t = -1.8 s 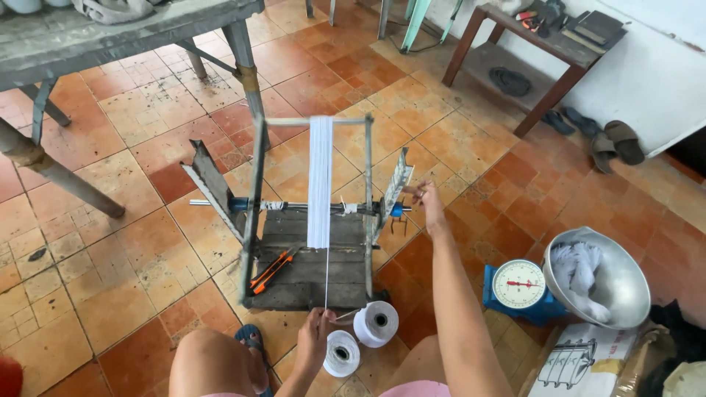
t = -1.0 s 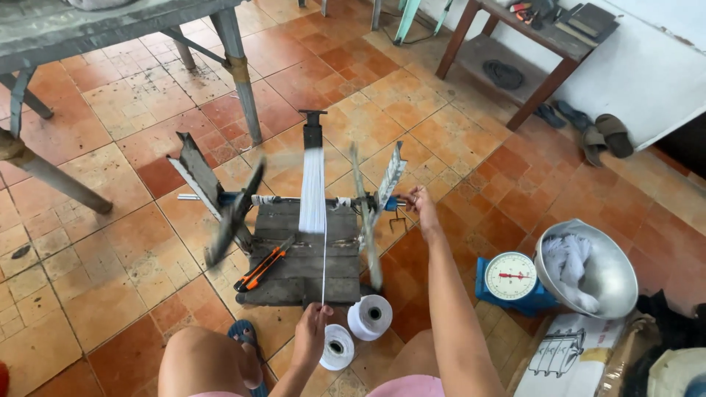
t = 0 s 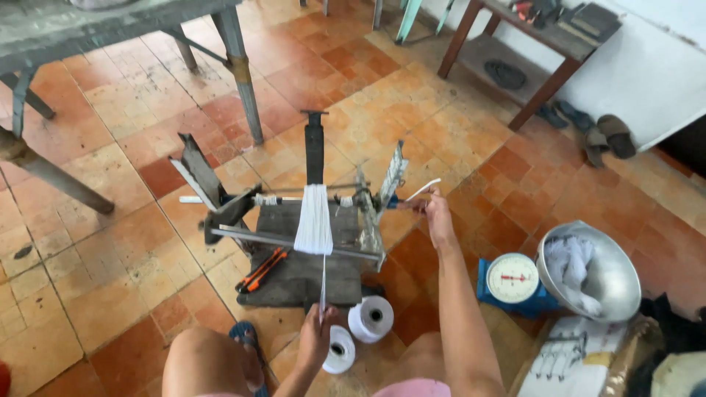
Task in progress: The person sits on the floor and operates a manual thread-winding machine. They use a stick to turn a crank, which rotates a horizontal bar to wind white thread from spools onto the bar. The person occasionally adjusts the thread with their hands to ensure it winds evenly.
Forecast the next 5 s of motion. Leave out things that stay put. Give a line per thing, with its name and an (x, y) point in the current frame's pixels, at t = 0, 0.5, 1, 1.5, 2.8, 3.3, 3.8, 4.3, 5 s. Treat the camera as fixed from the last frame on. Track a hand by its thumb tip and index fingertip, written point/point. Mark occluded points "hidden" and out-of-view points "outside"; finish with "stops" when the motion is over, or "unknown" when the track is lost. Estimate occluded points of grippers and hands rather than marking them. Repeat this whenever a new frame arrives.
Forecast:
metal winding reel frame: (309, 218) (309, 206) (313, 199) (312, 183) (312, 206) (314, 190) (313, 182) (311, 222) (313, 199)
white crank stick: (422, 190) (417, 174) (412, 160) (407, 145) hidden (404, 202) (414, 159) (431, 202) (425, 167)
white thread strand: (323, 281) (331, 263) (332, 275) (332, 271) (326, 275) (326, 279) (327, 266) (325, 297) (326, 266)
right hand: (432, 196)/(424, 196) (412, 192)/(409, 194) (427, 178)/(414, 184) (431, 176)/(418, 177) (414, 190)/(408, 191) (428, 189)/(421, 191) (431, 191)/(421, 195) (423, 204)/(420, 202) (430, 196)/(399, 196)

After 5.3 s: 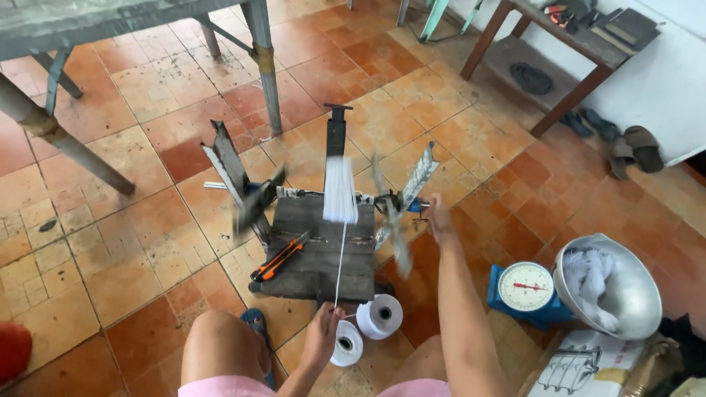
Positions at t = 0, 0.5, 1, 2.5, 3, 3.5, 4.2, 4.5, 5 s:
metal winding reel frame: (334, 198) (338, 181) (335, 203) (338, 179) (332, 222) (335, 197) stops
white crank stick: (446, 163) (436, 156) (451, 175) (446, 167) (461, 199) (410, 237) (406, 237) (452, 175) (416, 240)
white thread strand: (341, 265) (340, 271) (342, 266) (338, 273) (337, 294) (337, 270) (339, 278) (345, 258) (340, 269)
right hand: (432, 196)/(424, 201) (447, 199)/(424, 195) (457, 207)/(422, 209) (444, 198)/(424, 197) (444, 208)/(425, 208) (433, 214)/(418, 216) (432, 218)/(415, 218) (452, 201)/(423, 204) (438, 205)/(426, 215)

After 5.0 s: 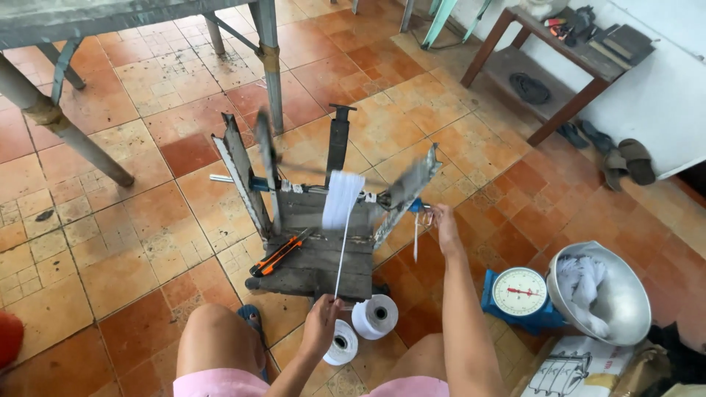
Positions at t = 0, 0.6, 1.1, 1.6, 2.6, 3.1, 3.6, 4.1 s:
metal winding reel frame: (338, 197) (334, 190) (343, 172) (337, 208) (337, 207) (338, 205) (338, 199) (333, 218)
white crank stick: (416, 237) (425, 206) (432, 180) (418, 237) (410, 248) (414, 244) (411, 247) (445, 213)
white thread strand: (341, 264) (340, 264) (341, 257) (338, 287) (338, 291) (336, 298) (340, 284) (338, 299)
left hand: (338, 299)/(341, 307) (339, 299)/(342, 307) (337, 301)/(339, 308) (340, 303)/(341, 311) (340, 310)/(342, 318) (335, 318)/(341, 324) (338, 321)/(341, 330) (336, 314)/(340, 324)
right hand: (438, 204)/(427, 214) (443, 191)/(419, 194) (456, 191)/(430, 189) (437, 209)/(427, 205) (416, 214)/(407, 212) (418, 211)/(411, 211) (411, 233)/(403, 235) (459, 220)/(456, 209)

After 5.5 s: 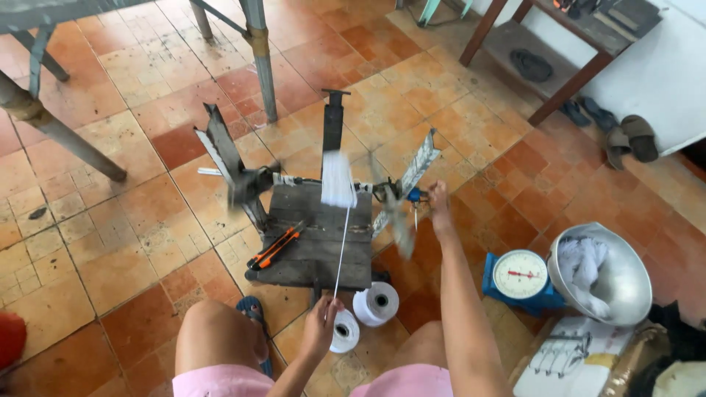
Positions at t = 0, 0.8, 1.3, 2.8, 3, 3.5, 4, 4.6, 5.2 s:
metal winding reel frame: (331, 186) (333, 199) (331, 207) (332, 189) (332, 202) (334, 182) (339, 168) (338, 184) (336, 208)
white crank stick: (416, 216) (433, 181) (424, 235) (425, 189) (418, 236) (428, 182) (453, 150) (462, 162) (473, 188)
white thread strand: (342, 253) (337, 261) (334, 290) (338, 264) (337, 287) (342, 264) (343, 253) (346, 250) (343, 279)
right hand: (441, 186)/(429, 191) (434, 204)/(433, 197) (435, 221)/(432, 222) (443, 181)/(434, 188) (441, 213)/(435, 217) (448, 177)/(437, 180) (456, 182)/(458, 176) (460, 187)/(461, 181) (453, 208)/(456, 205)

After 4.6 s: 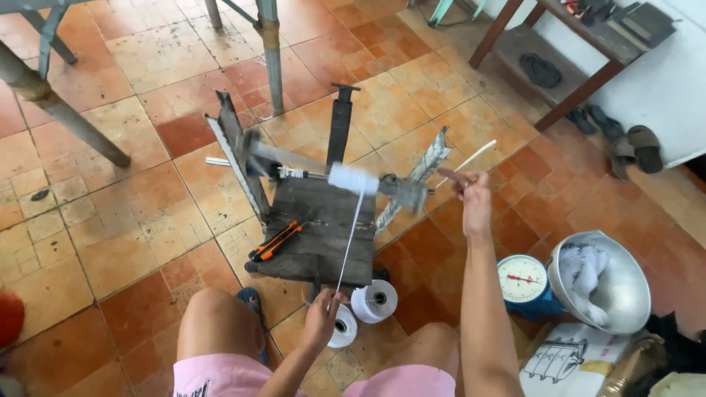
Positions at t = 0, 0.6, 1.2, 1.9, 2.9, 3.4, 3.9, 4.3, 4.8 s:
metal winding reel frame: (343, 179) (340, 203) (336, 206) (337, 201) (340, 184) (336, 179) (345, 165) (337, 195) (341, 182)
white crank stick: (469, 161) (479, 188) (461, 210) (469, 181) (412, 229) (431, 184) (465, 151) (425, 241) (408, 219)
white thread strand: (349, 245) (344, 274) (338, 286) (343, 273) (341, 250) (341, 255) (343, 245) (337, 277) (346, 242)
right hand: (466, 186)/(467, 180) (458, 207)/(461, 204) (451, 215)/(454, 210) (455, 208)/(451, 201) (435, 195)/(431, 197) (445, 182)/(440, 182) (458, 190)/(457, 185) (441, 202)/(434, 204) (446, 186)/(437, 187)

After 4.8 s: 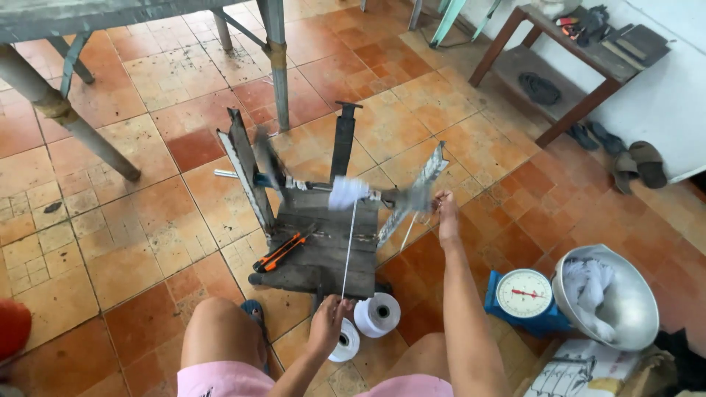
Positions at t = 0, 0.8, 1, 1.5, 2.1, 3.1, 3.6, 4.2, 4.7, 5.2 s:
metal winding reel frame: (343, 194) (341, 197) (340, 209) (337, 216) (337, 217) (339, 194) (340, 187) (338, 188) (345, 181) (346, 171)
white crank stick: (409, 230) (414, 242) (452, 184) (430, 234) (437, 220) (425, 206) (430, 191) (431, 190) (431, 154) (447, 147)
white thread strand: (349, 253) (345, 269) (348, 276) (341, 297) (339, 297) (345, 256) (338, 268) (342, 264) (342, 269) (343, 255)
right hand: (445, 197)/(437, 199) (443, 204)/(436, 209) (454, 216)/(452, 207) (442, 225)/(444, 217) (441, 223)/(441, 215) (446, 195)/(432, 196) (454, 191)/(445, 190) (452, 196)/(445, 193) (454, 193)/(452, 188) (457, 197)/(456, 194)

